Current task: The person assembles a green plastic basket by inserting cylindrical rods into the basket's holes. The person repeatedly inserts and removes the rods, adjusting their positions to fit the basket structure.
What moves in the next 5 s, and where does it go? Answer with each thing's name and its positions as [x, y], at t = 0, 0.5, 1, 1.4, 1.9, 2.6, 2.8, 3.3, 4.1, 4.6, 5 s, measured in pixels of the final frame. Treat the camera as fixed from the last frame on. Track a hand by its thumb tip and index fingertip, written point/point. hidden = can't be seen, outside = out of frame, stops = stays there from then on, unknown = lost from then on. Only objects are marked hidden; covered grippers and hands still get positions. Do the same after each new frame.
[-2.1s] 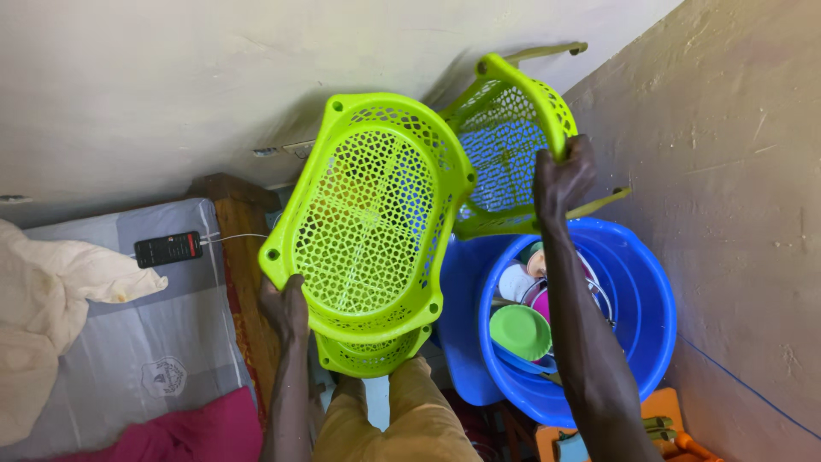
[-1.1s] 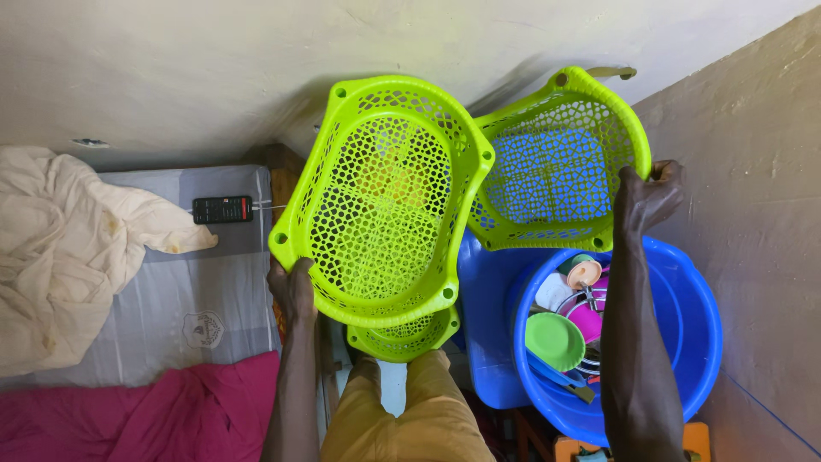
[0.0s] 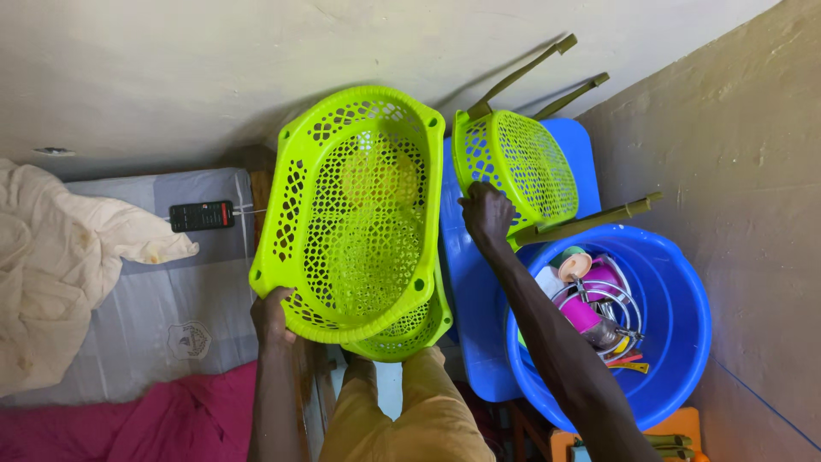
green perforated plastic basket: [351, 216] [368, 234] [382, 235] [417, 239] [419, 225] [327, 226] [319, 222] [322, 213] [511, 170] [537, 156] [534, 153]
left hand: [289, 288]/[282, 274] [302, 300]/[303, 290] [323, 302]/[327, 297] [343, 306]/[361, 302] [315, 277]/[342, 272] [204, 280]/[223, 247] [202, 273]/[222, 241] [183, 283]/[214, 247] [387, 210]/[386, 197] [424, 191]/[423, 182] [420, 189]/[419, 179]
right hand: [459, 199]/[472, 196] [440, 210]/[449, 197] [436, 223]/[425, 218] [503, 203]/[486, 190] [554, 170]/[534, 155] [451, 198]/[453, 187] [443, 198]/[448, 183] [441, 193]/[457, 179] [618, 149]/[629, 139] [635, 126]/[644, 122] [629, 128]/[639, 124]

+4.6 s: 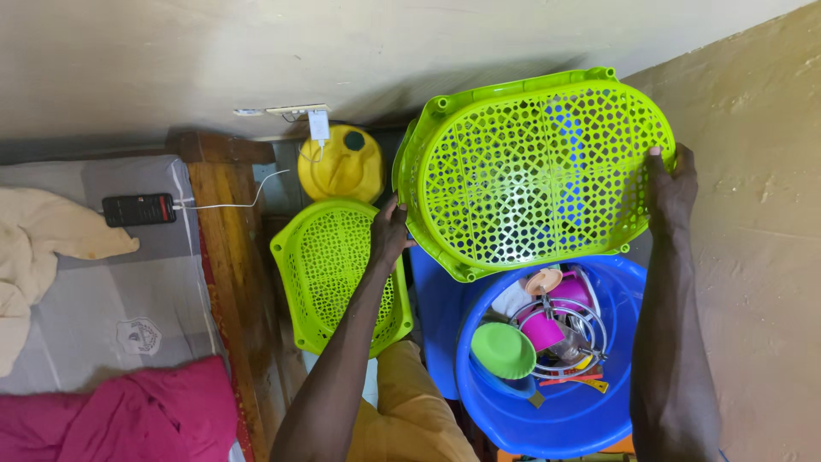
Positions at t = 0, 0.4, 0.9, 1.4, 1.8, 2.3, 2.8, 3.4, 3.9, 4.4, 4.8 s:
green perforated plastic basket: [534, 173] [532, 169] [528, 170] [521, 170] [521, 175] [516, 184] [536, 190] [418, 226] [289, 251] [241, 310] [209, 327]
green plastic basket with rods: [494, 195] [494, 195] [494, 195] [494, 195] [494, 195] [475, 217] [407, 256] [357, 355] [272, 427] outside outside
left hand: [403, 204]/[404, 190] [399, 201]/[400, 185] [397, 204]/[401, 193] [391, 204]/[393, 192] [408, 238]/[410, 234] [412, 247]/[422, 245] [442, 258]/[450, 245] [396, 280]/[407, 248] [293, 285]/[286, 238] [229, 344]/[241, 297] [195, 366]/[219, 322]
right hand: [653, 148]/[664, 142] [645, 148]/[657, 142] [638, 154]/[654, 146] [650, 157]/[678, 152] [501, 292]/[493, 290] [434, 274]/[438, 263] [452, 283]/[456, 269] [429, 308]/[417, 308] [318, 343]/[310, 342] [258, 432]/[258, 423] [208, 461]/[210, 448]

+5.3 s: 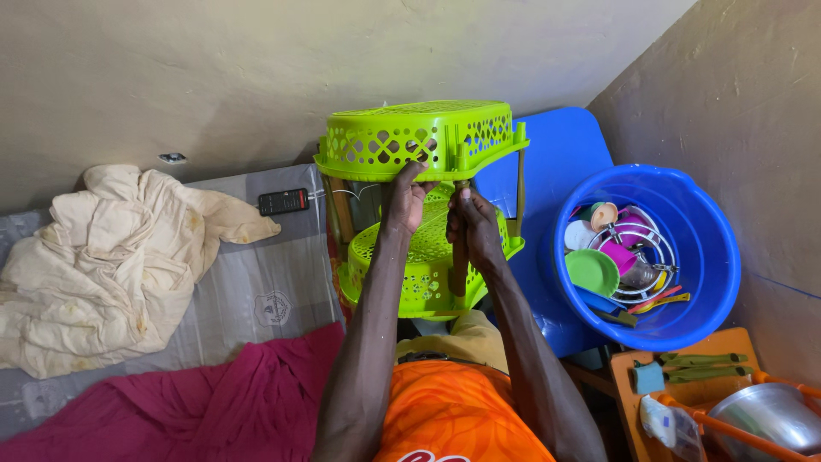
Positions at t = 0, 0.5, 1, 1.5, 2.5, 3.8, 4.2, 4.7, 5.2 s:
green perforated plastic basket: [421, 140] [423, 140] [448, 145] [443, 143] [441, 160] [428, 158] [442, 157] [436, 152] [426, 152]
green plastic basket with rods: [426, 261] [431, 261] [450, 266] [450, 265] [439, 262] [473, 265] [488, 270] [487, 259] [461, 271]
left hand: [421, 166]/[421, 144] [452, 163]/[432, 144] [464, 169]/[462, 176] [461, 161]/[461, 171] [333, 175]/[348, 173] [456, 158]/[440, 176] [446, 170]/[438, 175] [430, 155]/[423, 168] [361, 174]/[357, 185]
right hand: [467, 189]/[452, 207] [462, 190]/[448, 207] [477, 189]/[466, 207] [473, 183]/[456, 199] [514, 204]/[514, 216] [460, 207]/[456, 229] [447, 207]/[448, 224] [438, 204]/[439, 223] [524, 180]/[540, 172]

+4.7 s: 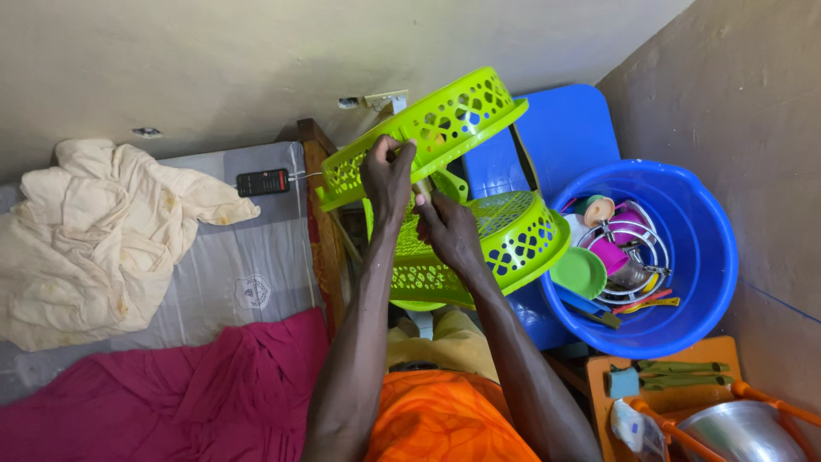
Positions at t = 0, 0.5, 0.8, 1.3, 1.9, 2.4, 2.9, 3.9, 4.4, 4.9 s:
green perforated plastic basket: [418, 137] [409, 136] [418, 151] [393, 160] [412, 159] [424, 142] [419, 152] [410, 151] stops
green plastic basket with rods: [472, 250] [448, 259] [450, 273] [440, 263] [441, 263] [430, 254] [424, 270] [425, 261] stops
left hand: [412, 141]/[405, 154] [338, 159]/[334, 171] [331, 175]/[326, 184] [304, 172]/[309, 178] [315, 174]/[313, 184] [427, 199]/[438, 195] [417, 172]/[436, 174] [415, 168]/[418, 160] [406, 177]/[416, 166] [411, 182]/[423, 170]
right hand: [417, 197]/[419, 215] [515, 167]/[534, 158] [513, 168]/[510, 174] [513, 167]/[497, 174] [455, 191]/[464, 185] [447, 175]/[457, 180] [443, 212]/[456, 181] [436, 223]/[432, 236] [426, 216]/[423, 231] [426, 208]/[414, 232]

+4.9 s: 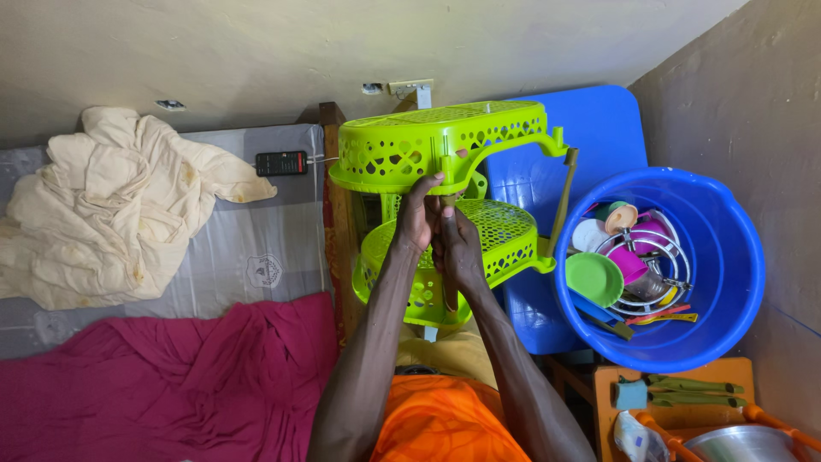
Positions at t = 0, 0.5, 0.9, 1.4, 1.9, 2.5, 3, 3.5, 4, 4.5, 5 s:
green perforated plastic basket: [443, 145] [448, 136] [435, 146] [453, 144] [444, 155] [445, 143] [428, 151] [428, 150] [440, 148] [456, 157] [464, 159]
green plastic basket with rods: [449, 258] [476, 251] [435, 258] [453, 248] [444, 257] [457, 250] [446, 266] [447, 263] [447, 251] [462, 265] [478, 271]
left hand: [438, 178]/[451, 166] [430, 184]/[447, 157] [408, 174]/[420, 157] [370, 174]/[394, 159] [307, 189]/[337, 185] [465, 176]/[476, 187] [447, 160]/[467, 157] [448, 160]/[466, 156] [460, 175]/[469, 168] [482, 191]/[494, 171] [477, 193]/[489, 183]
right hand: [451, 206]/[436, 229] [446, 201]/[441, 231] [469, 204]/[457, 217] [592, 182]/[563, 189] [536, 185]/[524, 193] [499, 187]/[492, 195] [462, 226]/[456, 234] [467, 218]/[458, 233] [472, 220]/[457, 234] [472, 216]/[460, 226] [471, 217]/[461, 223]

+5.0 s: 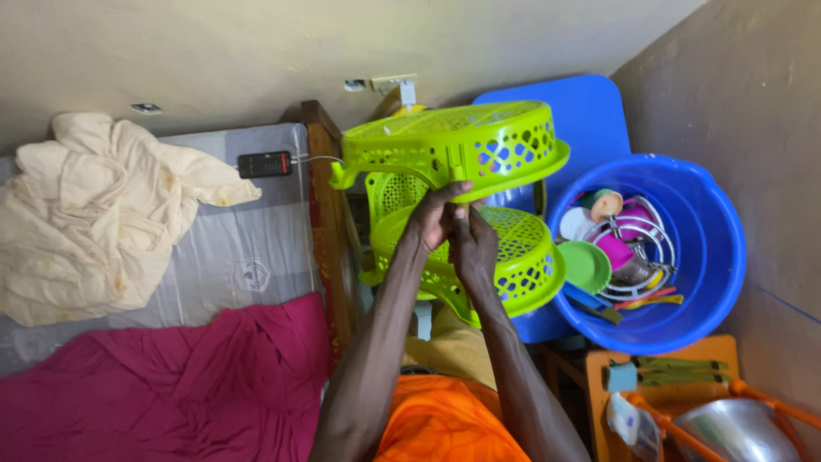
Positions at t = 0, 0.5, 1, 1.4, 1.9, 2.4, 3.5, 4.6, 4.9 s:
green perforated plastic basket: [449, 146] [405, 131] [417, 120] [418, 116] [372, 120] [393, 105] [361, 107] [403, 96] [411, 102]
green plastic basket with rods: [464, 261] [421, 248] [436, 234] [416, 232] [444, 218] [474, 215] [465, 180] [453, 224] [443, 235]
left hand: [462, 181]/[474, 171] [445, 150]/[448, 137] [458, 147]/[461, 134] [459, 142]/[465, 131] [395, 105]/[405, 93] [407, 114]/[400, 104] [395, 102]/[401, 71] [428, 98]/[446, 87] [425, 87]/[450, 84]
right hand: [457, 206]/[447, 212] [470, 224]/[471, 218] [466, 228]/[466, 222] [467, 221]/[462, 212] [529, 232]/[517, 240] [509, 227]/[494, 222] [451, 245]/[455, 226] [535, 225]/[554, 179] [520, 228]/[517, 195]

